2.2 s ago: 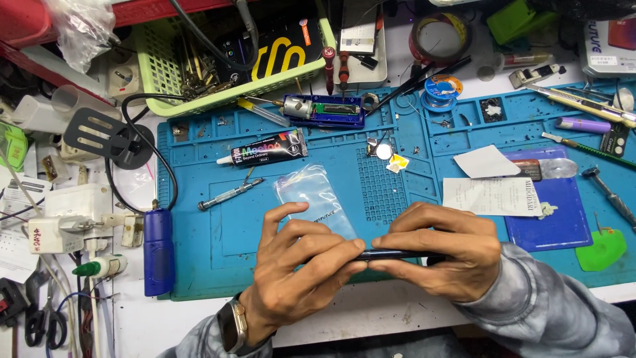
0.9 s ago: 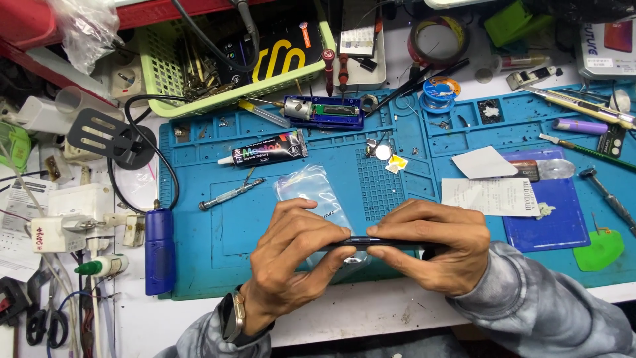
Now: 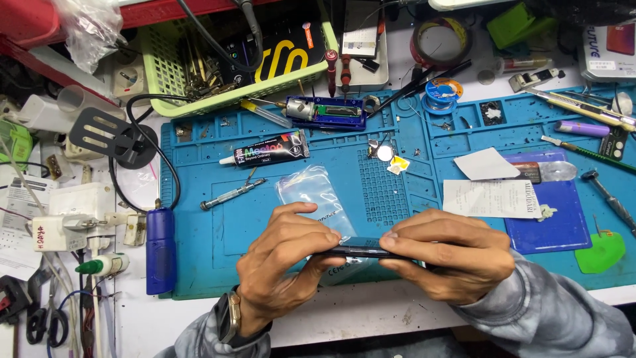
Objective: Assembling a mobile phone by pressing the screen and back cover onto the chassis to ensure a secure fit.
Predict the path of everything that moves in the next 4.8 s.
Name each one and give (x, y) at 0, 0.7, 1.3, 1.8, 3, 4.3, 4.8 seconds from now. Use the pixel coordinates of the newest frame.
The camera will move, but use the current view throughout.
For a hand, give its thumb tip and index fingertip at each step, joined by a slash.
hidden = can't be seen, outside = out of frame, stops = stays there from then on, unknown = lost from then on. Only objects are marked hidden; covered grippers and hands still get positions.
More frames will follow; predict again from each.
black smartphone: (370, 253) (364, 230) (349, 245) (355, 225) (362, 207) (349, 226) (346, 233)
left hand: (341, 257)/(332, 239) (309, 223)/(315, 207) (324, 211)/(330, 204) (305, 197)/(321, 168) (362, 245)/(317, 150) (329, 204)/(326, 167) (324, 200)/(324, 185)
right hand: (382, 260)/(388, 242) (375, 227)/(373, 211) (370, 229)/(325, 232) (382, 205)/(328, 215) (399, 212)/(344, 181) (385, 213)/(352, 216) (380, 219)/(345, 221)

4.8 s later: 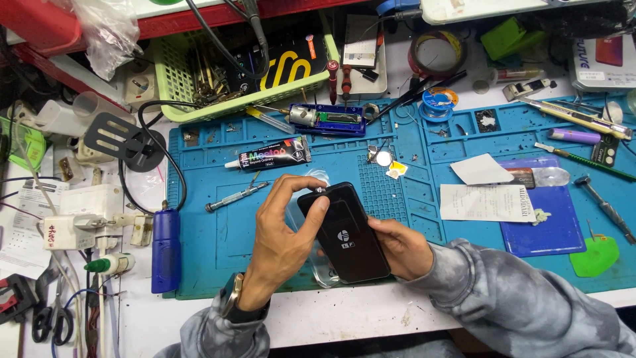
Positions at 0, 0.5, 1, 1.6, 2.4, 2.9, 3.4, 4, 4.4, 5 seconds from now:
black smartphone: (344, 234) (346, 233) (348, 231) (352, 230) (352, 227) (356, 227) (359, 228) (358, 223) (360, 221) (366, 210)
left hand: (323, 201)/(323, 186) (321, 199)/(324, 196) (323, 200)/(328, 197) (320, 198)/(324, 193) (319, 197)/(325, 183) (317, 198)/(325, 185) (318, 200)/(326, 187) (358, 231)/(328, 168) (358, 229)/(330, 172) (359, 249)/(353, 180)
right hand: (377, 222)/(344, 223) (378, 221)/(344, 221) (377, 221)/(341, 220) (377, 218)/(339, 216) (381, 217)/(345, 219) (381, 216)/(338, 208) (383, 216)/(335, 202) (393, 218)/(358, 209) (394, 213)/(375, 218) (394, 203)/(353, 197)

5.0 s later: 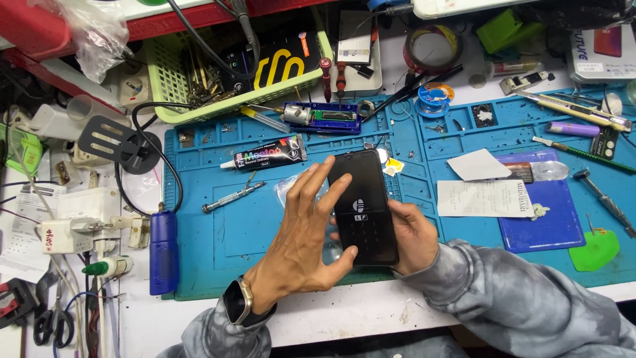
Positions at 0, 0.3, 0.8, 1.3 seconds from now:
right hand: (391, 201)/(349, 196) (392, 201)/(351, 192) (390, 210)/(354, 184) (391, 209)/(356, 184)

